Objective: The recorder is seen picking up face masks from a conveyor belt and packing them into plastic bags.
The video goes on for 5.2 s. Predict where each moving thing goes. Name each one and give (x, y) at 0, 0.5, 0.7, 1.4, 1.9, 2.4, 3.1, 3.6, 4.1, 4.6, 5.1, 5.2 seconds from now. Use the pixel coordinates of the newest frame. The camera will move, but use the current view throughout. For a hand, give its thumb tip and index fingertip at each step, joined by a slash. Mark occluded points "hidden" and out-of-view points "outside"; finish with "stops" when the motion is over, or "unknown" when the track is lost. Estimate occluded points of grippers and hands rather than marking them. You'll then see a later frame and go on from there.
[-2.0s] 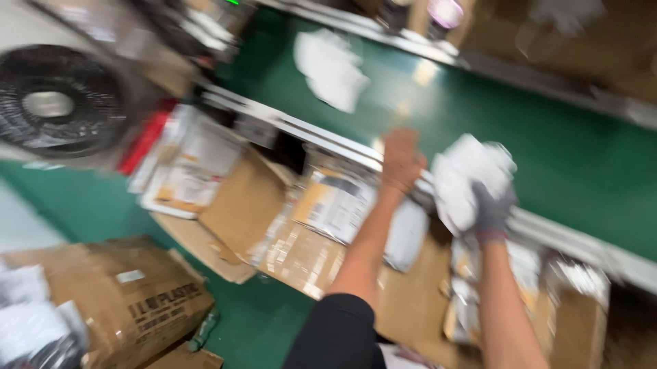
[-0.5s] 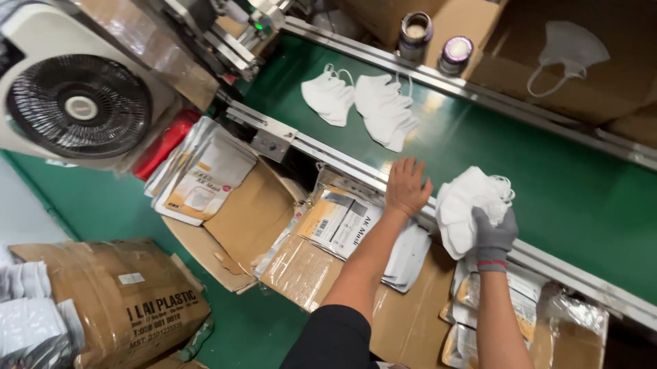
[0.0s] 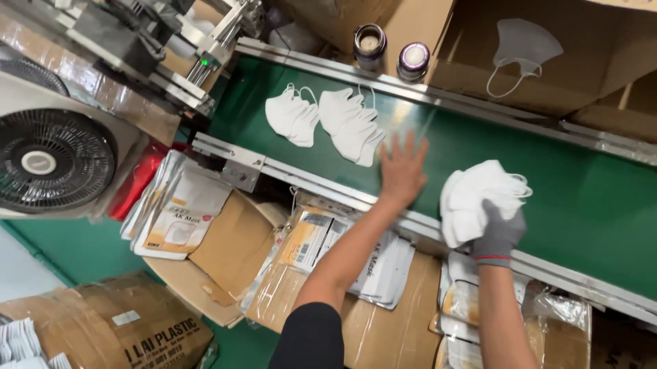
stack of white face masks: (480, 200) (416, 127) (420, 165) (425, 185) (415, 188) (410, 219) (425, 228) (376, 233) (424, 245) hidden hidden hidden
AK Mask plastic bag: (320, 244) (320, 244) (320, 244) (320, 244) (320, 244) (342, 239) (347, 234) (345, 232) (411, 202) (414, 246) (404, 263) (408, 263)
left hand: (423, 175)/(423, 141) (429, 157)/(423, 135) (406, 187)/(396, 149) (407, 211)/(415, 162) (392, 218)/(380, 186) (370, 237)/(370, 237) (368, 229)/(364, 226) (365, 242)/(364, 234) (423, 248)/(420, 245) (408, 270)/(406, 269) (405, 230)/(403, 229) (408, 233)/(403, 231)
right hand: (486, 201)/(502, 187) (461, 141)/(447, 132) (426, 168)/(440, 143) (435, 209)/(441, 169) (412, 209)/(420, 180) (417, 226)/(425, 206) (428, 235)/(436, 219) (391, 232)/(382, 226) (428, 235)/(434, 233) (420, 242)/(419, 229) (413, 245)/(419, 250) (416, 245)/(427, 251)

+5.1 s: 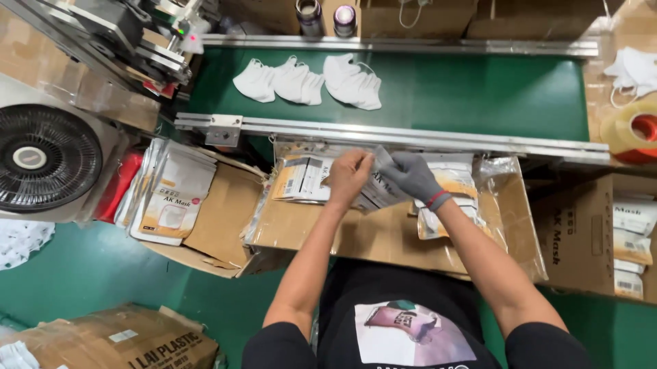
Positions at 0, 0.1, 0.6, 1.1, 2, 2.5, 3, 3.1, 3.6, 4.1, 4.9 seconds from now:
stack of white face masks: (352, 83) (352, 83) (352, 83) (352, 83) (396, 23) (376, 15) (389, 16) (398, 31) (350, 21) (354, 35) (372, 64)
AK Mask plastic bag: (378, 182) (381, 178) (390, 183) (451, 200) stops
left hand: (371, 156)/(369, 157) (373, 150)/(370, 153) (355, 152)/(359, 158) (354, 134)/(353, 135) (405, 99)/(398, 99) (399, 100)/(396, 97) (377, 83)/(346, 56) (335, 73)/(313, 58) (351, 95)/(342, 77) (355, 99)/(337, 82) (365, 124)/(357, 87)
right hand: (381, 165)/(388, 171) (383, 164)/(394, 168) (438, 197)/(432, 184) (509, 147)/(521, 146) (399, 79)/(403, 78) (389, 74)/(388, 69) (411, 77)/(413, 67) (421, 84)/(424, 74) (381, 71)/(384, 34) (363, 91)/(365, 70) (374, 102)/(372, 68)

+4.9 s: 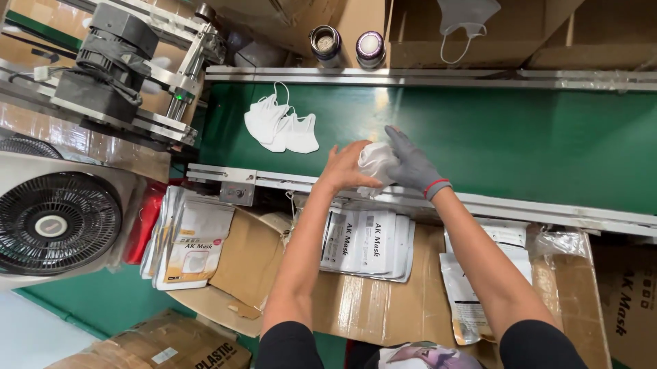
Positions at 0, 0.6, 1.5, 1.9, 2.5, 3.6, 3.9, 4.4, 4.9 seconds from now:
stack of white face masks: (378, 164) (422, 166) (413, 167) (417, 189) (361, 223) hidden hidden hidden hidden
AK Mask plastic bag: (344, 241) (344, 241) (344, 241) (339, 230) (338, 237) (415, 213) (387, 229) (427, 255) (487, 242)
left hand: (378, 187)/(371, 144) (410, 158)/(398, 142) (398, 187)/(390, 160) (356, 220)/(356, 220) (356, 229)/(356, 226) (407, 236)/(402, 227) (370, 194)/(368, 193) (415, 214)/(407, 215) (455, 238)/(439, 204)
right hand: (389, 167)/(387, 126) (428, 155)/(432, 152) (417, 176)/(422, 151) (426, 190)/(431, 173) (380, 219)/(376, 212) (429, 213)/(422, 192) (405, 217)/(417, 212) (415, 239)/(415, 234) (499, 240)/(514, 222)

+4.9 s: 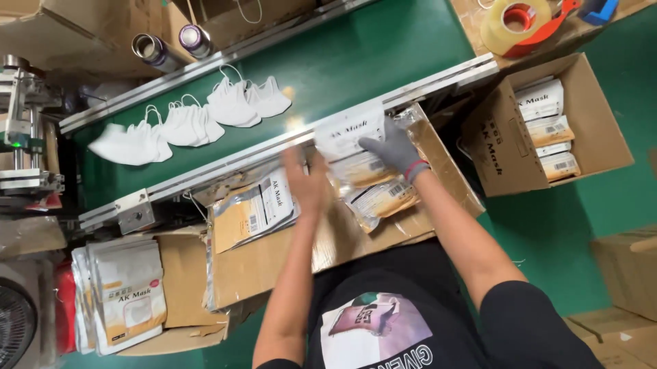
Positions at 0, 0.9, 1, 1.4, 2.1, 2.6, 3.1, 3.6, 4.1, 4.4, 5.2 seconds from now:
AK Mask plastic bag: (354, 149) (380, 145) (419, 128) (551, 123) hidden hidden hidden hidden hidden hidden hidden
pile of filled mask bags: (378, 190) (389, 180) (413, 162) (544, 147) (490, 170) (487, 174) (507, 171) (502, 175) (503, 188) (534, 141) (534, 141)
small white paper slip: hidden hidden hidden hidden hidden hidden hidden (521, 2) (557, 120) (569, 183) (517, 178)
small AK Mask cardboard box: (542, 125) (542, 125) (542, 125) (542, 125) (542, 125) (542, 125) (542, 125) (542, 125) (542, 125) (533, 171) (495, 192)
left hand: (329, 160)/(304, 141) (386, 187)/(375, 158) (344, 171)/(335, 151) (331, 169)/(329, 163) (484, 173)/(485, 141) (487, 173)/(481, 139) (529, 21)/(538, 1) (518, 23)/(517, 15) (543, 113)/(540, 110) (500, 136)/(506, 114) (487, 184)/(486, 163)
right hand: (362, 143)/(371, 125) (389, 160)/(386, 142) (428, 149)/(427, 122) (543, 135)/(538, 128) (476, 188)/(493, 175) (481, 185)/(503, 163) (492, 181)/(517, 157) (498, 188)/(517, 159) (488, 187)/(508, 171) (581, 190)/(578, 189) (492, 178)/(497, 162)

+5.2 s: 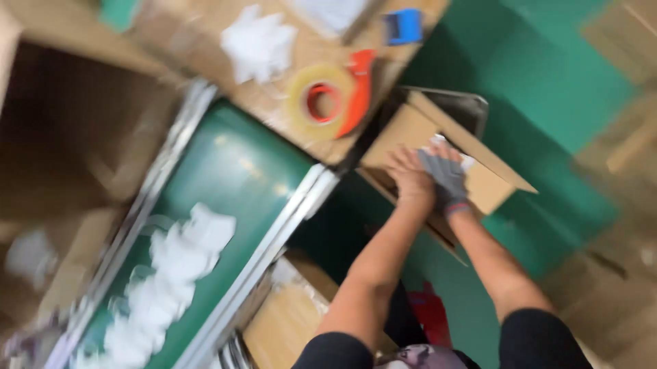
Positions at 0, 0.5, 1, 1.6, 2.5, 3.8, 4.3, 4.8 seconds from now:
stack of white face masks: (193, 244) (193, 244) (205, 194) (186, 221) (171, 245) (175, 232) (257, 253) (271, 267)
AK Mask plastic bag: (233, 347) (233, 347) (233, 347) (233, 347) (233, 347) (233, 347) (256, 319) (234, 340)
small AK Mask cardboard box: (439, 172) (412, 143) stops
left hand: (425, 174)/(414, 148) (218, 239)/(200, 233) (232, 243)/(210, 237) (185, 311)/(180, 311) (177, 280)/(170, 272) (227, 312)/(218, 311) (263, 289)/(262, 286) (244, 325)/(240, 323)
right hand: (425, 168)/(422, 147) (214, 158)/(224, 143) (178, 221)/(186, 194) (164, 265)/(168, 234) (176, 297)/(149, 276) (177, 292)/(167, 266) (237, 293)/(231, 271) (249, 301)/(252, 289)

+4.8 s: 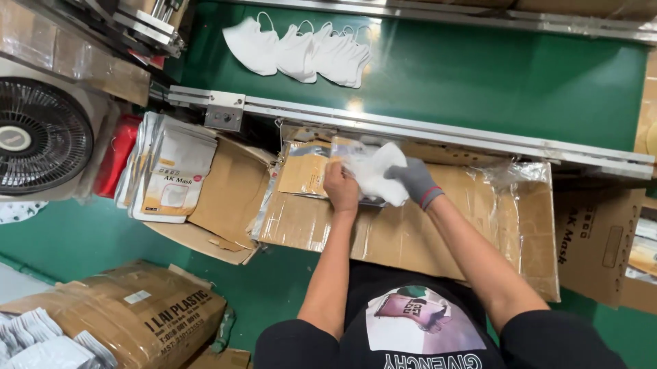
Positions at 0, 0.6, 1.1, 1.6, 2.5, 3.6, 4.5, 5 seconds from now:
stack of white face masks: (376, 172) (389, 169) hidden hidden hidden hidden hidden hidden
stack of white face masks: (339, 57) (339, 57) (339, 57) (339, 57) (376, 76) (433, 63) (457, 73) (378, 77)
AK Mask plastic bag: (344, 167) (372, 123) (379, 173) (400, 180) (449, 183) stops
left hand: (354, 171)/(355, 166) (380, 143)/(381, 136) (385, 148)/(389, 142) (404, 147)/(395, 149) (343, 84)/(333, 75) (376, 64)/(361, 59) (319, 63)/(304, 58) (369, 92)/(356, 66)
right hand: (388, 167)/(383, 164) (397, 151)/(393, 141) (393, 164)/(389, 158) (401, 158)/(399, 154) (379, 66)/(403, 75) (433, 65)/(437, 54) (458, 75)/(462, 63) (387, 82)/(385, 56)

